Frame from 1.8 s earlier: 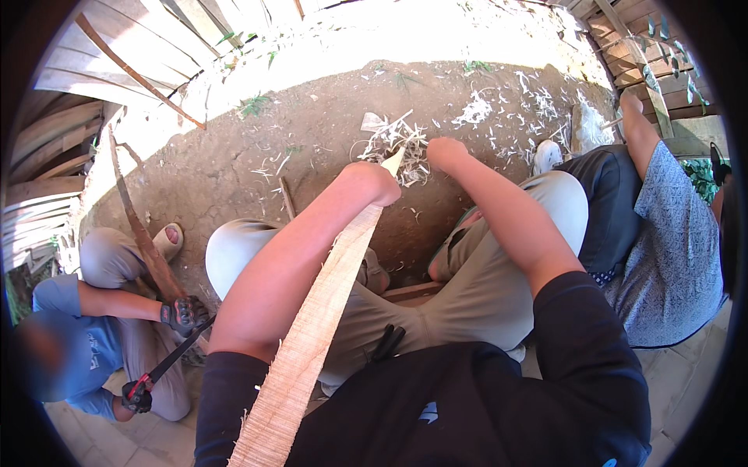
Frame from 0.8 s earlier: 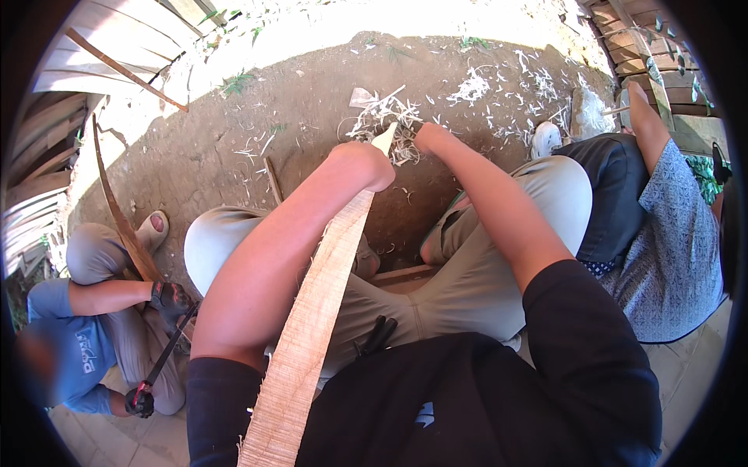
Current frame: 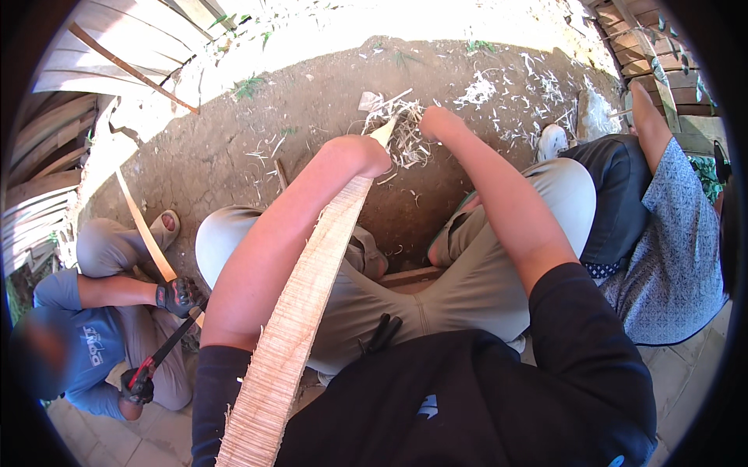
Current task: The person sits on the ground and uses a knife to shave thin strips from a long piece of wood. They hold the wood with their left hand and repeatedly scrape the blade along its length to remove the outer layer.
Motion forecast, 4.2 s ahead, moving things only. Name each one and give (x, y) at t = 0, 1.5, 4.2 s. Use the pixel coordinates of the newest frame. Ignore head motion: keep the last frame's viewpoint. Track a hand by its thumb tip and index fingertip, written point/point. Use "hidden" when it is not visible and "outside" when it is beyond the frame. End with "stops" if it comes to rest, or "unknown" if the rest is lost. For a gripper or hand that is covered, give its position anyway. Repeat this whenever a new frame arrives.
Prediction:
right hand: (430, 125)/(430, 124) (418, 117)/(427, 110) (417, 105)/(427, 111)

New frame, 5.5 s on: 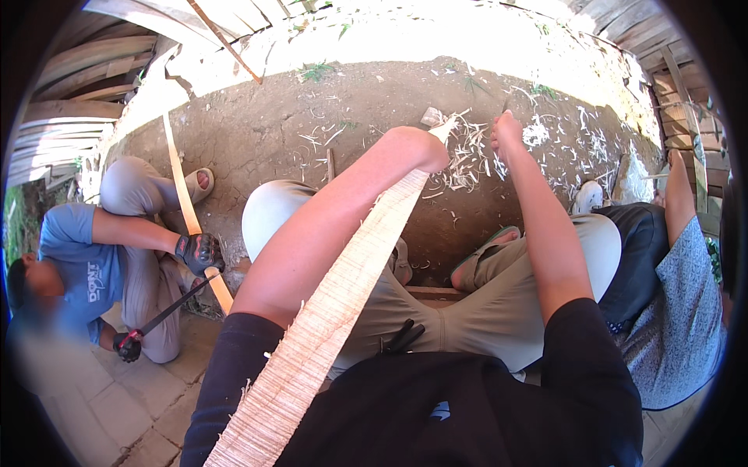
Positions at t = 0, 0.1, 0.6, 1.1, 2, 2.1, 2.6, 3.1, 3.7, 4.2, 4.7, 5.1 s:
long tapered pale wooden stave: (359, 259) (364, 264) (371, 263) (368, 258) (342, 235) (342, 235) (341, 232) (332, 242) (345, 246) (362, 259) stops
carving knife with pale handle: (506, 105) (477, 108) (470, 132) (470, 127) (481, 122) (480, 123) (480, 124) (458, 128) hidden hidden hidden (448, 144)
left hand: (429, 158)/(422, 154) (427, 164)/(422, 159) (430, 170)/(425, 165) (440, 166)/(427, 162) (443, 153)/(420, 157) (445, 155)/(422, 157) (452, 160)/(429, 171) (442, 168)/(417, 164) (431, 156)/(417, 143) (446, 167)/(430, 161) (446, 170)/(430, 169) (448, 160)/(420, 166)
right hand: (505, 112)/(491, 120) (487, 117)/(492, 125) (487, 139)/(489, 138) (490, 141)/(488, 140) (503, 135)/(499, 130) (501, 136)/(497, 132) (504, 138)/(500, 135) (470, 137)/(468, 146) (492, 136)/(488, 140) (491, 147)/(485, 144) (475, 167)/(471, 166) (467, 167)/(466, 162)

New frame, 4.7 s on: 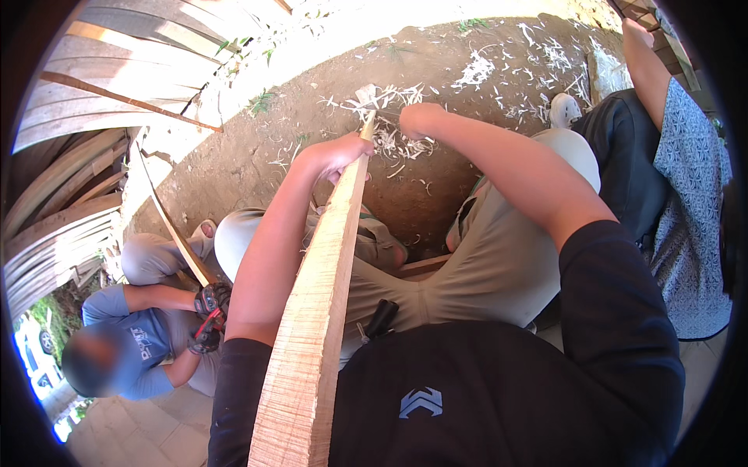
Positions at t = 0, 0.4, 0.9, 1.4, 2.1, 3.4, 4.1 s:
long tapered pale wooden stave: (328, 255) (336, 252) (347, 255) (341, 252) (353, 268) (354, 258) (357, 258)
carving knife with pale handle: hidden (389, 121) (386, 120) (389, 122) (407, 126) (402, 129) (401, 133)
left hand: (373, 149)/(367, 153) (375, 139)/(360, 153) (361, 150)/(357, 160) (364, 149)/(357, 149) (381, 164)/(373, 170) (383, 158)/(376, 164) (374, 160)/(371, 170)
right hand: (420, 132)/(418, 132) (414, 135)/(413, 130) (409, 134)/(411, 131) (412, 134)/(412, 129) (432, 131)/(431, 129) (420, 141)/(421, 135) (427, 151)/(425, 147)

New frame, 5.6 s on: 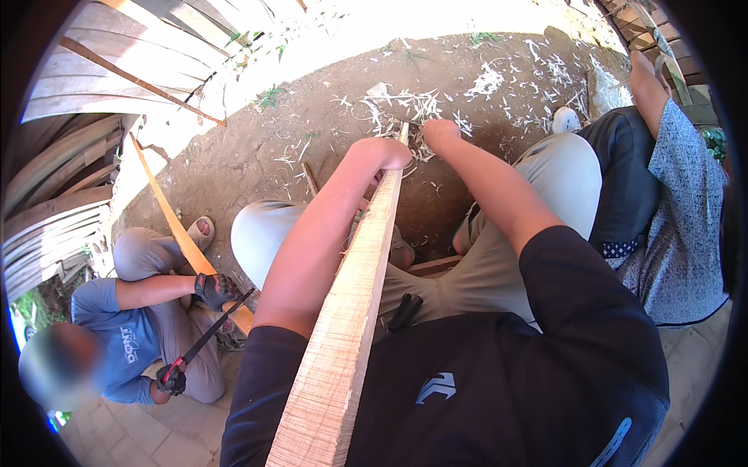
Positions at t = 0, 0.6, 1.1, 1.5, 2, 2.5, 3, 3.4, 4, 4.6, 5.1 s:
long tapered pale wooden stave: (362, 259) (371, 258) (369, 257) (368, 255) (382, 253) (377, 254) (376, 252) (378, 252) (373, 254) stops
right hand: (433, 139)/(433, 137) (447, 140)/(444, 134) (451, 145)/(445, 135) (440, 145)/(437, 140) (440, 138)/(438, 133) (447, 151)/(442, 141) (436, 143)/(436, 137) (437, 132)/(436, 132) (444, 150)/(440, 140) (433, 138)/(431, 135) (449, 126)/(446, 121)

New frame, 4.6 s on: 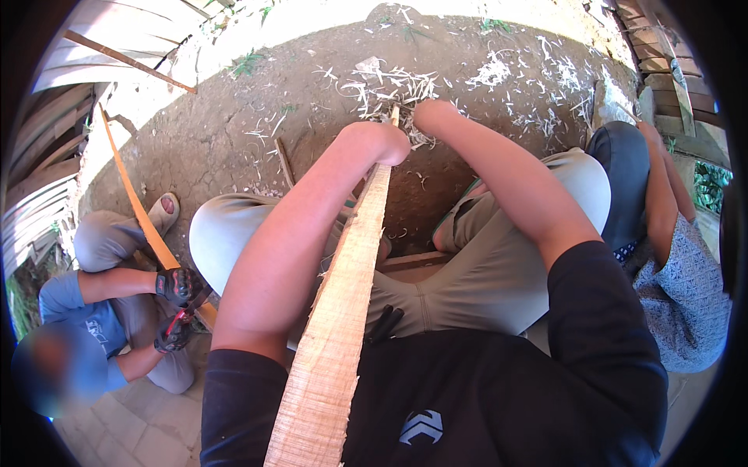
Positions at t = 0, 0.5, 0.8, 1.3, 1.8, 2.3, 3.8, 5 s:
carving knife with pale handle: (404, 107) (421, 99) (421, 102) (418, 100) (418, 99) (413, 98) (386, 71) (408, 101)
right hand: (429, 125)/(425, 121) (449, 116)/(447, 109) (449, 110)/(447, 107) (445, 111)/(443, 108) (445, 106)/(442, 101) (437, 98)/(436, 94) (415, 84)/(418, 82) (429, 95)/(426, 88)

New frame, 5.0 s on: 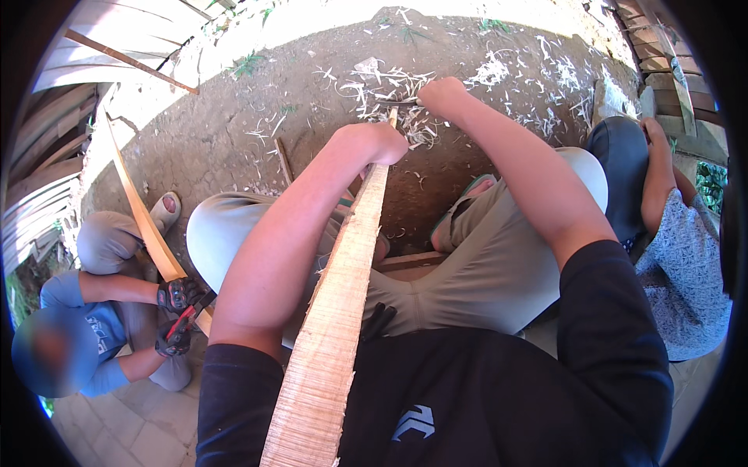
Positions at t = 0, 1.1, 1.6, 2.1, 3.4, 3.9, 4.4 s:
carving knife with pale handle: (402, 102) (371, 51) (368, 49) (382, 56) (379, 69) (412, 103) (419, 99)
right hand: (423, 96)/(420, 88) (411, 75)/(407, 66) (413, 74)/(406, 66) (424, 82)/(420, 75) (425, 87)/(423, 85) (434, 96)/(429, 91) (445, 99)/(444, 96)

